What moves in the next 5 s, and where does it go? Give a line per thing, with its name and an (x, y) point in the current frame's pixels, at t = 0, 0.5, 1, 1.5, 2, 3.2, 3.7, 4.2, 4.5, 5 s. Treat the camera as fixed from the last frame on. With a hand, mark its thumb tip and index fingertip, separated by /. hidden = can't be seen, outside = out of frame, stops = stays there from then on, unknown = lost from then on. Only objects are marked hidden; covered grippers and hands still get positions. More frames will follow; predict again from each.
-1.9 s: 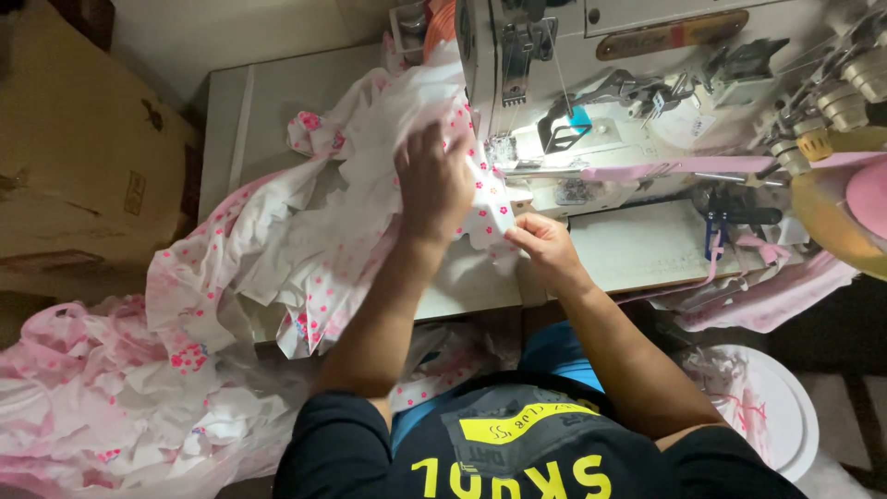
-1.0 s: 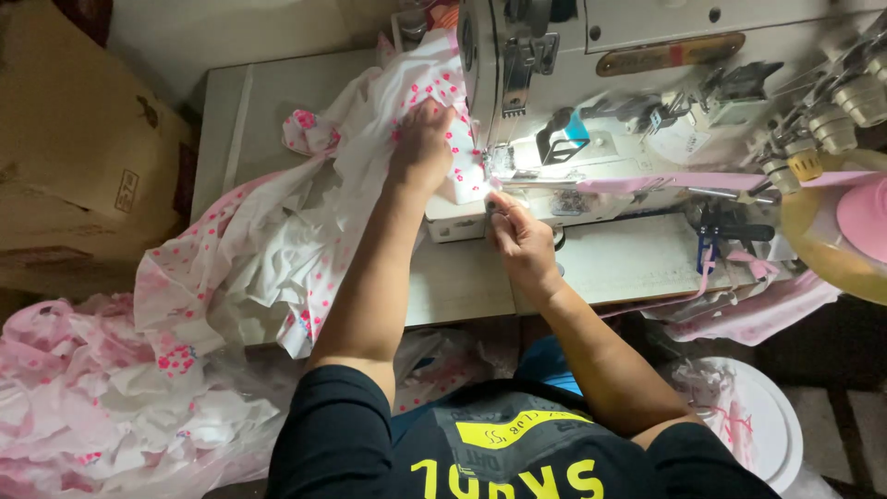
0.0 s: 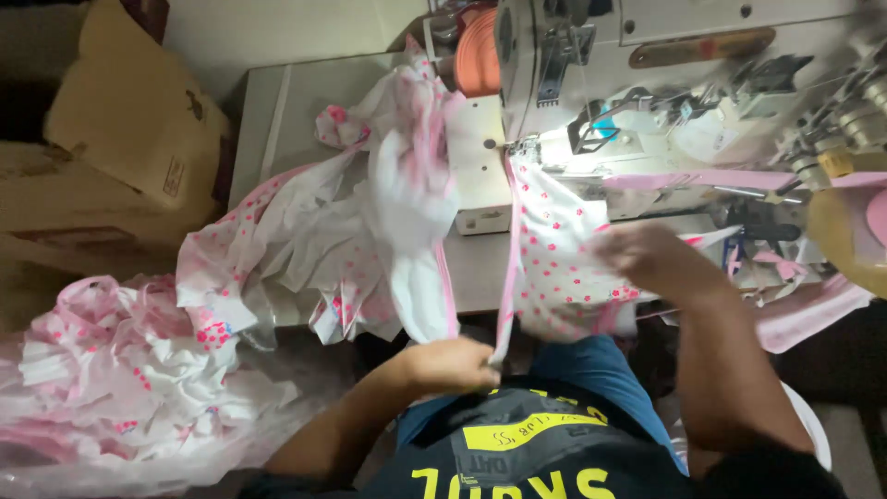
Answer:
white garment with pink flowers: (464, 236) (381, 211) (427, 232) (446, 232) (448, 223) (471, 180) (463, 176) (441, 138) (420, 131) (402, 103)
white garment with pink flowers: (333, 263) (333, 263) (333, 263) (333, 263) (333, 263) (333, 263) (333, 263) (333, 263) (345, 251) (323, 229)
left hand: (495, 381)/(491, 379) (379, 284)/(386, 297) (488, 199)/(500, 179) (498, 219)/(511, 190) (524, 204)/(521, 177) (487, 180)/(496, 152) (453, 262)/(476, 246) (432, 151)/(443, 127) (396, 284)/(394, 264) (356, 256)/(357, 241)
right hand: (602, 261)/(590, 253) (444, 303)/(445, 272) (511, 275)/(504, 274) (494, 237)/(494, 190) (550, 259)/(542, 258) (534, 265)/(534, 237) (539, 237)/(536, 209) (489, 215)/(480, 199) (415, 199)/(425, 200) (393, 181)/(393, 168)

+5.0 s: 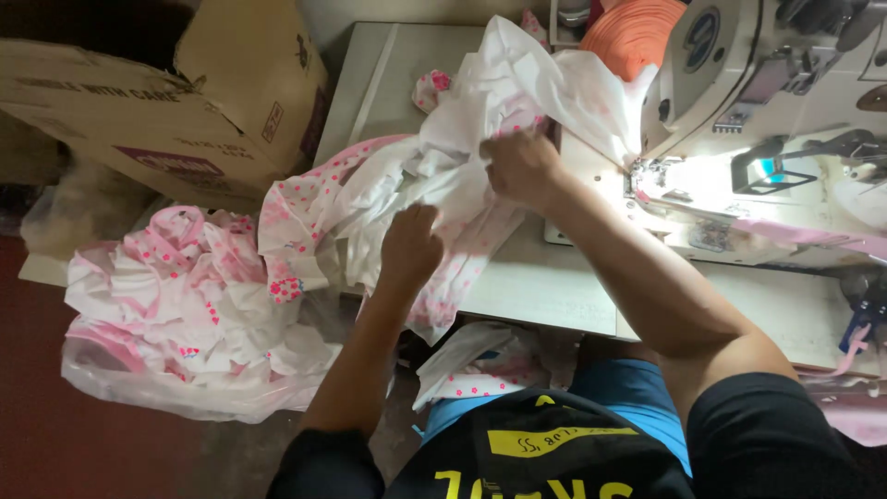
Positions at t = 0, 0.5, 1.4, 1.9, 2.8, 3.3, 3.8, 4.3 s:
white garment with pink flowers: (534, 90) (568, 120) stops
white garment with pink flowers: (416, 208) (460, 231) (541, 268) (576, 275) (650, 210) (635, 215) (631, 228) (639, 252)
left hand: (432, 238)/(435, 222) (425, 231)/(415, 231) (599, 198)/(607, 201) (656, 220)/(657, 187) (590, 292)/(597, 275) (566, 319)/(574, 300) (566, 332)/(586, 321) (559, 334)/(589, 331)
right hand: (488, 168)/(490, 155) (495, 209)/(494, 135) (622, 289)/(617, 295) (657, 311)/(652, 314) (626, 262)/(626, 262) (623, 299)/(628, 285) (748, 315)/(749, 323) (770, 297)/(762, 295)

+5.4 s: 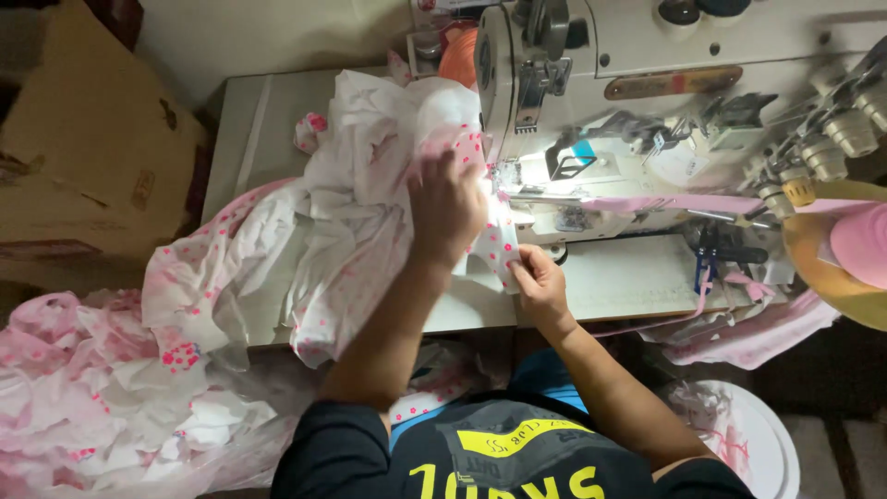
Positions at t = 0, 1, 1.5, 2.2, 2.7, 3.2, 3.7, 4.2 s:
white garment with pink flowers: (457, 152) (429, 178) (448, 236) (383, 251) (408, 251) (433, 215) (439, 217) (435, 199)
left hand: (472, 181)/(475, 172) (429, 251)/(440, 248) (485, 375)/(474, 380) (399, 271)/(398, 276) (479, 223)/(481, 195) (469, 254)/(476, 261) (493, 288)/(505, 249) (471, 186)/(475, 166)
right hand: (512, 260)/(506, 252) (521, 247)/(497, 240) (637, 264)/(658, 284) (436, 311)/(442, 282) (510, 290)/(508, 294) (528, 264)/(528, 268) (530, 269)/(531, 274) (512, 275)/(513, 282)

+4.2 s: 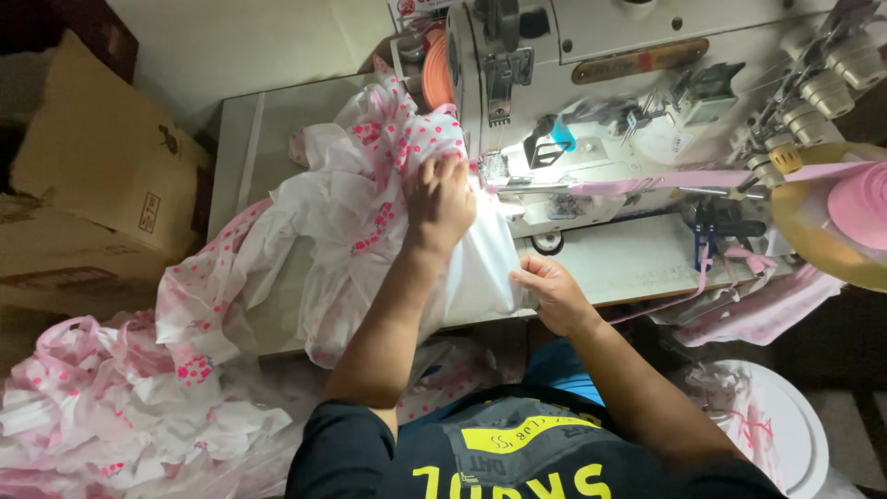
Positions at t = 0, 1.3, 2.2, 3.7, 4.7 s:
white garment with pink flowers: (430, 201) (390, 167) (332, 149) stops
white garment with pink flowers: (340, 305) (340, 305) (342, 290) (411, 261) (453, 199)
left hand: (465, 184)/(467, 165) (404, 206)/(407, 196) (362, 257)/(367, 254) (483, 231)/(481, 201) (432, 171)/(427, 145)
right hand: (513, 270)/(514, 277) (503, 240)/(494, 215) (404, 263)/(409, 230) (511, 288)/(509, 298) (497, 246)/(492, 247)

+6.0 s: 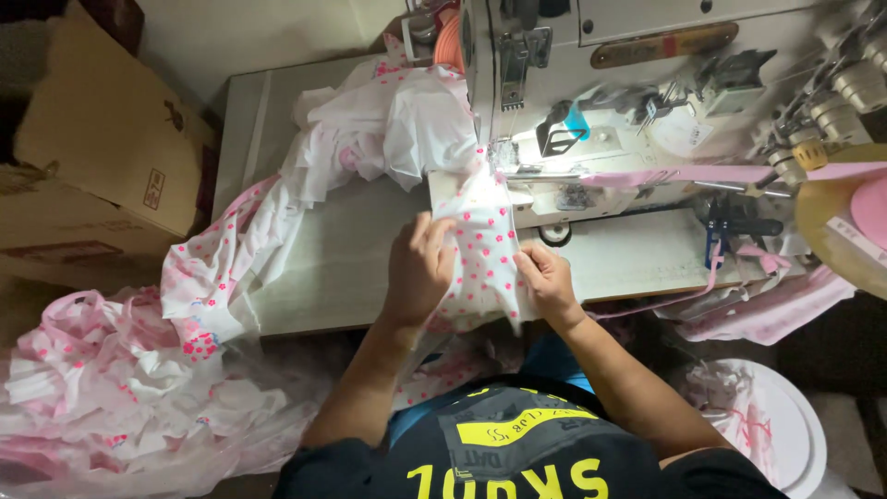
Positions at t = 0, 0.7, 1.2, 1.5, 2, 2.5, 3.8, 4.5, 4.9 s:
white garment with pink flowers: (464, 201) (442, 149) (442, 116) (435, 103) (465, 225) (381, 258) (455, 236) (458, 240) (446, 210)
left hand: (444, 246)/(455, 227) (480, 197)/(475, 181) (458, 136)/(467, 114) (423, 126)/(431, 96) (454, 256)/(468, 220) (441, 297)/(445, 305) (481, 183)/(484, 150) (503, 260)/(497, 217) (471, 184)/(464, 146)
right hand: (518, 253)/(512, 261) (504, 239)/(505, 218) (499, 208)/(492, 191) (500, 211)/(490, 191) (519, 288)/(501, 288) (395, 233)/(370, 217) (544, 246)/(541, 248) (535, 269)/(536, 267) (519, 282)/(519, 284)

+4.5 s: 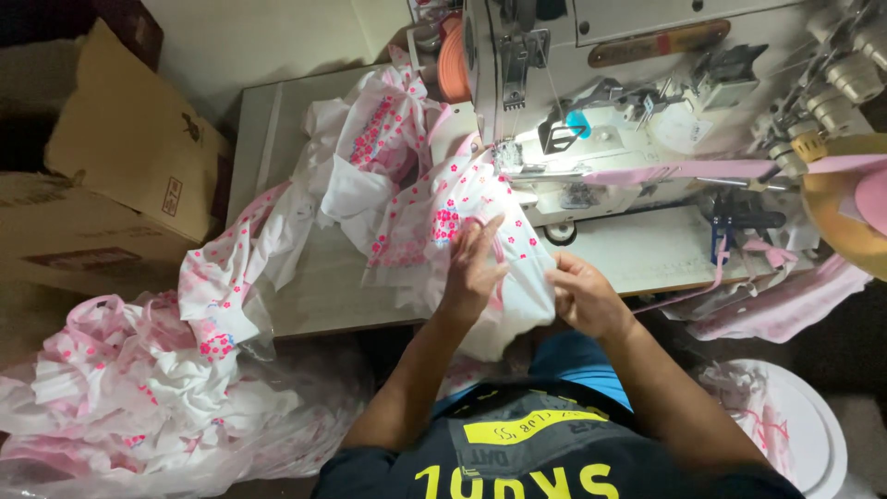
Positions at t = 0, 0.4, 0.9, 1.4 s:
white garment with pink flowers: (464, 243) (452, 214) (454, 201) (449, 207)
left hand: (509, 261)/(502, 219) (476, 188)/(469, 152) (494, 298)/(502, 278) (460, 301)/(468, 289)
right hand: (541, 270)/(542, 268) (526, 284)/(525, 286) (512, 254)/(507, 231) (515, 256)/(522, 236)

